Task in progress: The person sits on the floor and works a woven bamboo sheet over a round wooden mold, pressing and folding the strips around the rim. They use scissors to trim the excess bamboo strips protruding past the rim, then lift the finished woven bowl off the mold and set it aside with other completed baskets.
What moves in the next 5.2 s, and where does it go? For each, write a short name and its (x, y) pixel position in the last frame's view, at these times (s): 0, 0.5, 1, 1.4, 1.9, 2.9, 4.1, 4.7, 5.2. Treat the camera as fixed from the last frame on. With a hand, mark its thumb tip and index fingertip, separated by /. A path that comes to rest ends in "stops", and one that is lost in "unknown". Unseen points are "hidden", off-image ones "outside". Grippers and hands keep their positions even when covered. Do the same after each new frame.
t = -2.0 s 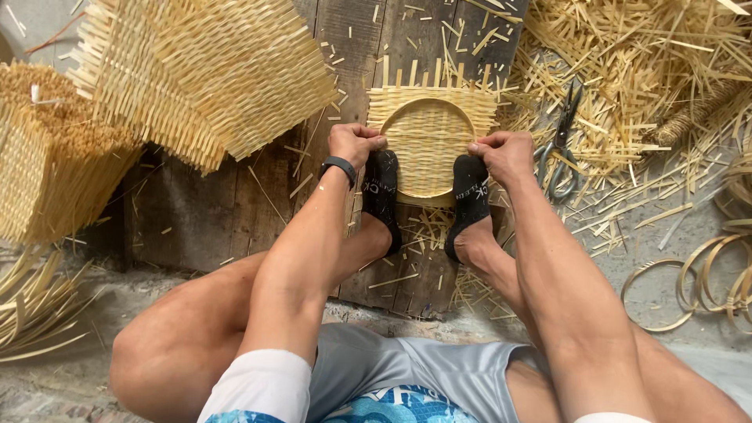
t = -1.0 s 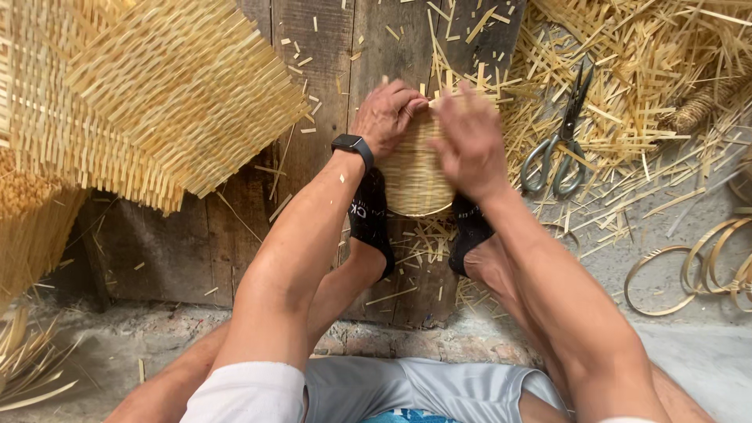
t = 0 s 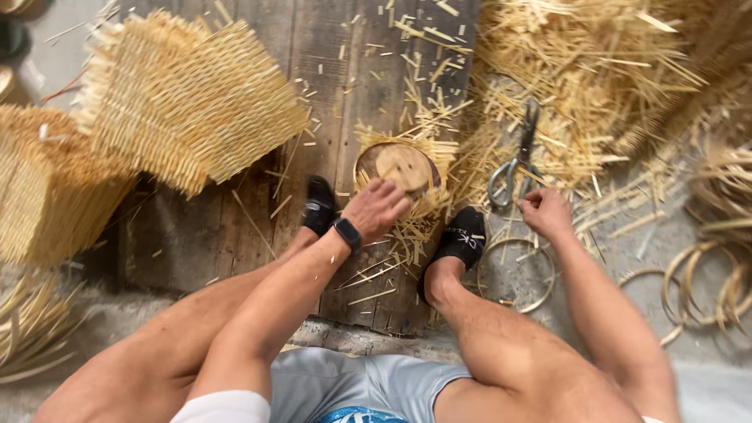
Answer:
large metal scissors: (524, 159) (529, 161) (475, 189) (471, 176) (466, 172) (454, 167) stops
round dark wooden mold: (397, 173) (389, 171) (402, 174) (402, 176) (404, 186) (401, 181) (401, 182) (406, 182) (406, 186)
woven bamboo sheet: (432, 159) (425, 153) (445, 183) (440, 198) (423, 227) (407, 227) (387, 133) (413, 138) hidden
left hand: (393, 208)/(403, 197) (420, 186)/(398, 141) (425, 205)/(407, 149) (414, 204)/(406, 151) (403, 214)/(421, 163) (416, 206)/(408, 158) (405, 213)/(422, 160) (420, 213)/(423, 158) (409, 224)/(430, 172)
right hand: (514, 197)/(525, 193) (511, 184)/(510, 177) (476, 206)/(500, 194) (485, 185)/(496, 180) (478, 184)/(496, 179) (476, 183)/(489, 178) (475, 181)/(494, 181) (474, 187)/(494, 176) (474, 192)/(492, 179)

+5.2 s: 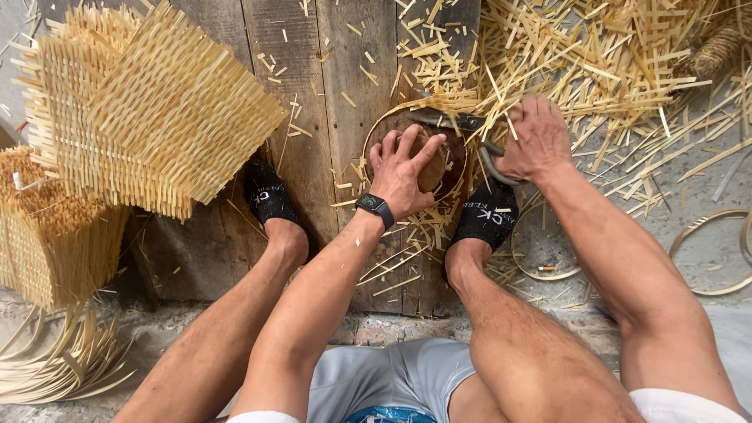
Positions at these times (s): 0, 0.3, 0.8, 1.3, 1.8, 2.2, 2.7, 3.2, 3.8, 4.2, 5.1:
large metal scissors: (474, 123) (481, 122) (568, 70) (583, 86) stops
round dark wooden mold: (417, 155) (416, 155) (418, 159) (428, 173) (431, 166) (435, 164) (429, 139) (453, 152) (514, 141) (472, 135) hidden
woven bamboo sheet: hidden hidden hidden hidden hidden hidden hidden (431, 118) (371, 120) hidden hidden
bamboo rim hoop: hidden hidden (418, 155) (428, 167) (431, 166) (435, 164) (428, 140) (437, 116) (376, 121) hidden hidden
woven bamboo sheet: (187, 102) (187, 102) (187, 102) (187, 102) (187, 102) (187, 102) (187, 102) (187, 102) (187, 102) (187, 102) (395, 119)
left hand: (428, 200)/(444, 137) (414, 203)/(449, 151) (432, 206)/(444, 144) (424, 104)/(418, 111) (378, 115)/(372, 112) (393, 154)/(386, 154) (412, 175)/(414, 176) (427, 135)/(421, 116) (350, 141)/(359, 150) (437, 103)/(434, 129) (389, 187)/(417, 162)
right hand: (502, 143)/(525, 124) (510, 145)/(527, 114) (546, 113)/(590, 106) (460, 148)/(468, 143) (473, 158)/(487, 155) (476, 159)/(483, 158) (461, 162)/(459, 168) (430, 164)/(447, 142) (536, 168)/(519, 136) (516, 152)/(478, 128) (477, 125)/(470, 123)

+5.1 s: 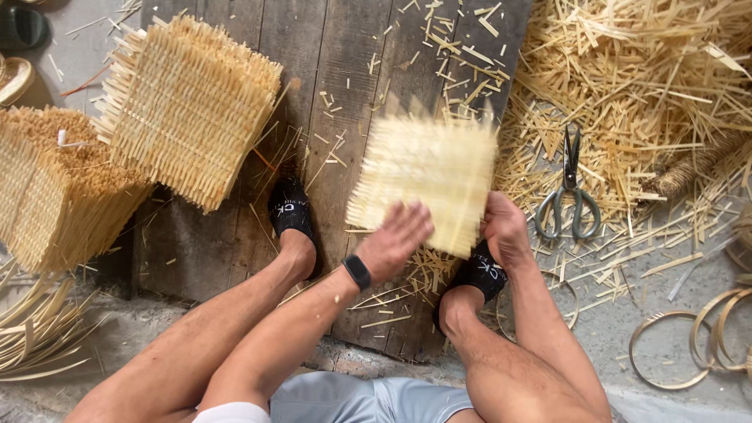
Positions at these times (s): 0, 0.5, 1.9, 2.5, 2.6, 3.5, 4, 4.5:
woven bamboo sheet: (425, 179) (425, 199) (418, 188) stops
bamboo rim hoop: hidden hidden (526, 274) (480, 290) (485, 282) (440, 177) (437, 214) (426, 191)
left hand: (402, 233)/(431, 217) (380, 193)/(373, 183) (462, 203)/(485, 188) (430, 150)/(437, 224) (425, 159)/(441, 224) (356, 135)/(359, 167) (379, 146)/(382, 172) (383, 175)/(379, 165)
right hand: (485, 199)/(478, 197) (468, 207)/(480, 198) (608, 225)/(655, 198) (450, 215)/(459, 199) (448, 207)/(460, 199) (558, 140)/(514, 167) (516, 158)/(489, 180) (473, 192)/(478, 183)

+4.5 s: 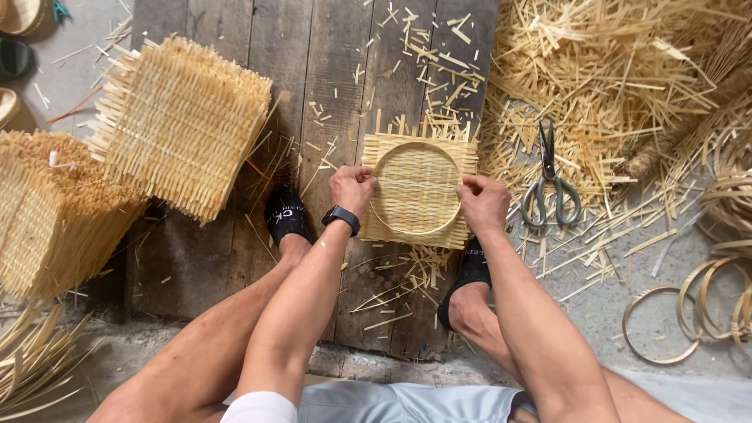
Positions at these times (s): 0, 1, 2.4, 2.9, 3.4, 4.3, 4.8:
large metal scissors: (549, 176) (549, 176) (549, 176) (549, 176) (549, 176) (495, 208) (503, 208)
woven bamboo sheet: (417, 189) (417, 189) (421, 191) (422, 201) (456, 156) (453, 153) (452, 159)
left hand: (374, 177)/(370, 168) (377, 183)/(371, 176) (421, 149)/(418, 152) (427, 185)/(424, 154) (414, 244)/(432, 223) (456, 214)/(417, 172) (443, 230)/(441, 179)
right hand: (460, 187)/(464, 179) (461, 189)/(468, 183) (436, 154)/(434, 155) (563, 182)/(565, 190) (530, 215)/(554, 200) (484, 236)/(509, 227) (505, 224)/(517, 226)

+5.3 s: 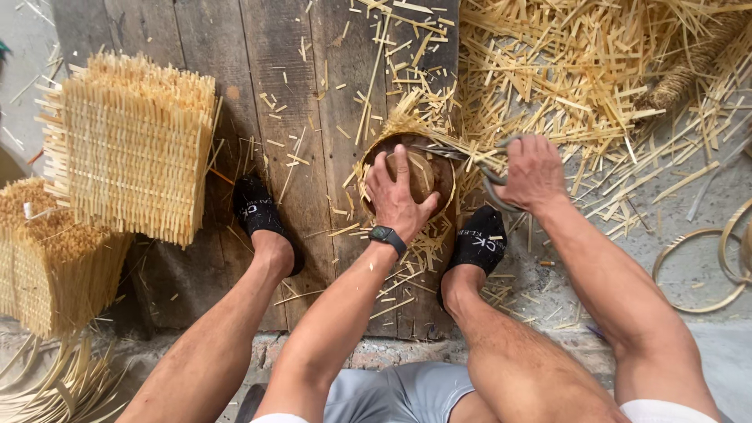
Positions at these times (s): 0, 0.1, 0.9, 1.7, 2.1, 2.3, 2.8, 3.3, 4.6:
large metal scissors: (472, 156) (470, 150) (460, 153) (459, 157) (462, 157) (482, 155) (460, 158) (456, 151) (553, 118)
round dark wooden mold: (408, 176) (413, 178) (409, 182) (410, 183) (408, 181) (403, 179) (408, 186) (408, 183) (420, 199)
woven bamboo sheet: (411, 126) (417, 127) (395, 139) (390, 136) (388, 137) hidden hidden hidden hidden
bamboo rim hoop: hidden hidden hidden hidden hidden (403, 179) (408, 186) (408, 183) (420, 199)
left hand: (436, 200)/(401, 142) (433, 206)/(416, 144) (434, 208)/(412, 152) (430, 214)/(431, 163) (414, 222)/(437, 176) (432, 213)/(414, 152) (414, 224)/(438, 180) (417, 226)/(431, 171) (427, 143)/(419, 141)
right hand: (496, 163)/(513, 155) (511, 155)/(516, 155) (491, 163)/(507, 158) (485, 170)/(511, 159) (491, 169)/(510, 159) (491, 168)/(510, 156) (488, 158)/(510, 155) (500, 152)/(509, 159) (456, 187)/(461, 183)

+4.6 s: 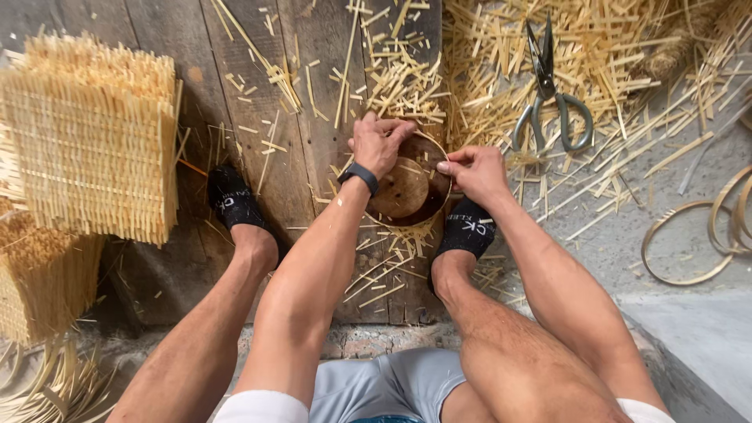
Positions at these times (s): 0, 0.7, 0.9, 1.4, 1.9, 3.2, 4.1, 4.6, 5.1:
round dark wooden mold: (407, 180) (403, 164) (402, 162) (406, 194) (409, 199) (459, 146) (381, 136) (381, 136) hidden
woven bamboo sheet: hidden hidden hidden (399, 173) (407, 177) (365, 175) hidden hidden hidden
bamboo rim hoop: (407, 180) (403, 165) (402, 162) (399, 173) (407, 177) (365, 175) hidden hidden hidden
woven bamboo sheet: (94, 150) (94, 150) (94, 150) (94, 150) (94, 150) (94, 150) (94, 150) (39, 129) (380, 142)
left hand: (412, 120)/(403, 118) (357, 162)/(364, 164) (382, 194)/(389, 191) (367, 196)/(373, 169) (399, 191)/(399, 164) (322, 182)/(326, 188) (230, 138)/(197, 108) (120, 153)/(74, 109) (351, 169)/(321, 138)
right hand: (443, 166)/(449, 161) (448, 178)/(446, 173) (437, 186)/(436, 187) (442, 174)/(423, 141) (428, 185)/(410, 163) (470, 174)/(470, 127) (423, 157)/(420, 151) (450, 146)/(443, 148) (421, 145)/(428, 136)

